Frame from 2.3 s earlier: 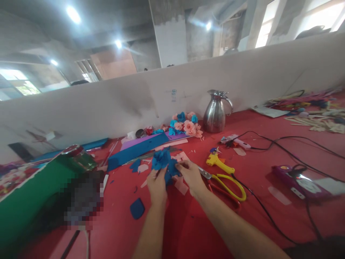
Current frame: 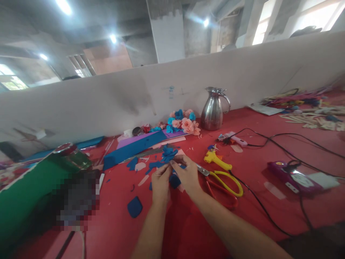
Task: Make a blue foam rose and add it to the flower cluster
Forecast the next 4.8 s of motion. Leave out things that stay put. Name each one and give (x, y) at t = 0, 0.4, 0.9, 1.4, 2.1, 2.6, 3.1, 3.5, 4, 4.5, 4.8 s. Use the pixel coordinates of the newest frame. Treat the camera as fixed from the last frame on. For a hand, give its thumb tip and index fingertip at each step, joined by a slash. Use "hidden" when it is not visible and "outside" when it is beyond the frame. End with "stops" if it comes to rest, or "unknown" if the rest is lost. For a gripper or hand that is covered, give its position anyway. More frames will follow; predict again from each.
blue foam rose: (169, 155) (168, 155) (168, 158) (167, 165) (170, 160) (168, 159) (165, 158) (163, 158) (162, 160) (165, 163) (164, 163)
left hand: (174, 166)/(174, 163) (173, 167)/(174, 164) (170, 167)/(173, 168) (165, 173)/(169, 174) (170, 168)/(174, 169) (172, 165)/(171, 162) (170, 164)/(169, 162) (167, 163)/(167, 162) (167, 163)/(166, 161) (163, 166)/(163, 164) (163, 166)/(163, 163)
right hand: (172, 161)/(172, 159) (173, 162)/(170, 162) (172, 162)/(170, 161) (167, 168)/(168, 164) (170, 162)/(171, 163) (172, 162)/(171, 162) (171, 164)/(168, 162) (170, 165)/(166, 163) (172, 166)/(167, 163) (183, 157)/(181, 158) (176, 161)/(176, 167)

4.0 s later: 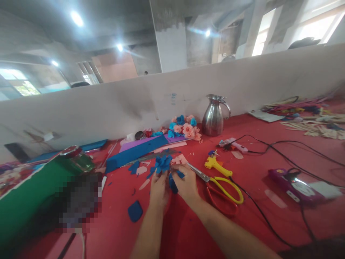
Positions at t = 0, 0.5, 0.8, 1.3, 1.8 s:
right hand: (173, 170)/(168, 168) (184, 161)/(182, 162) (178, 166)/(177, 172) stops

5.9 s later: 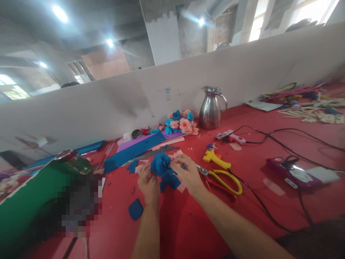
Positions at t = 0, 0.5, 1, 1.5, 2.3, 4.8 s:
right hand: (172, 163)/(171, 168) (174, 162)/(173, 167) (173, 164)/(172, 168) (173, 166)/(173, 169) (177, 160)/(173, 164) (177, 161)/(173, 159)

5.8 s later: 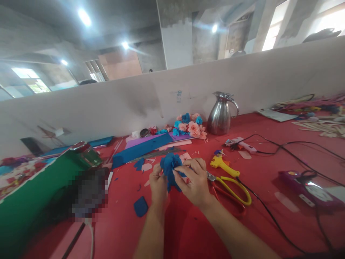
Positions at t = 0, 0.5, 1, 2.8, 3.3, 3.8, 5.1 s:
blue foam rose: (171, 165) (171, 165) (170, 165) (177, 175) (178, 175) (181, 177) (169, 167)
right hand: (177, 172)/(174, 170) (175, 174)/(173, 171) (183, 173)/(178, 169) (183, 168)/(178, 169) (183, 170)/(181, 168) (188, 172)/(179, 174) (184, 165)/(179, 164)

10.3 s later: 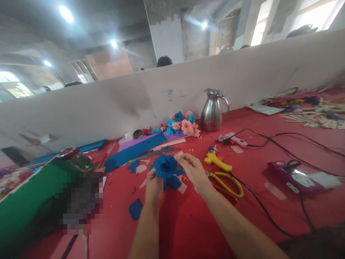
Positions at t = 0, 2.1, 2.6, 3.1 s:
right hand: (177, 158)/(177, 165) (177, 161)/(174, 158) (180, 157)/(178, 155) (170, 166)/(173, 170)

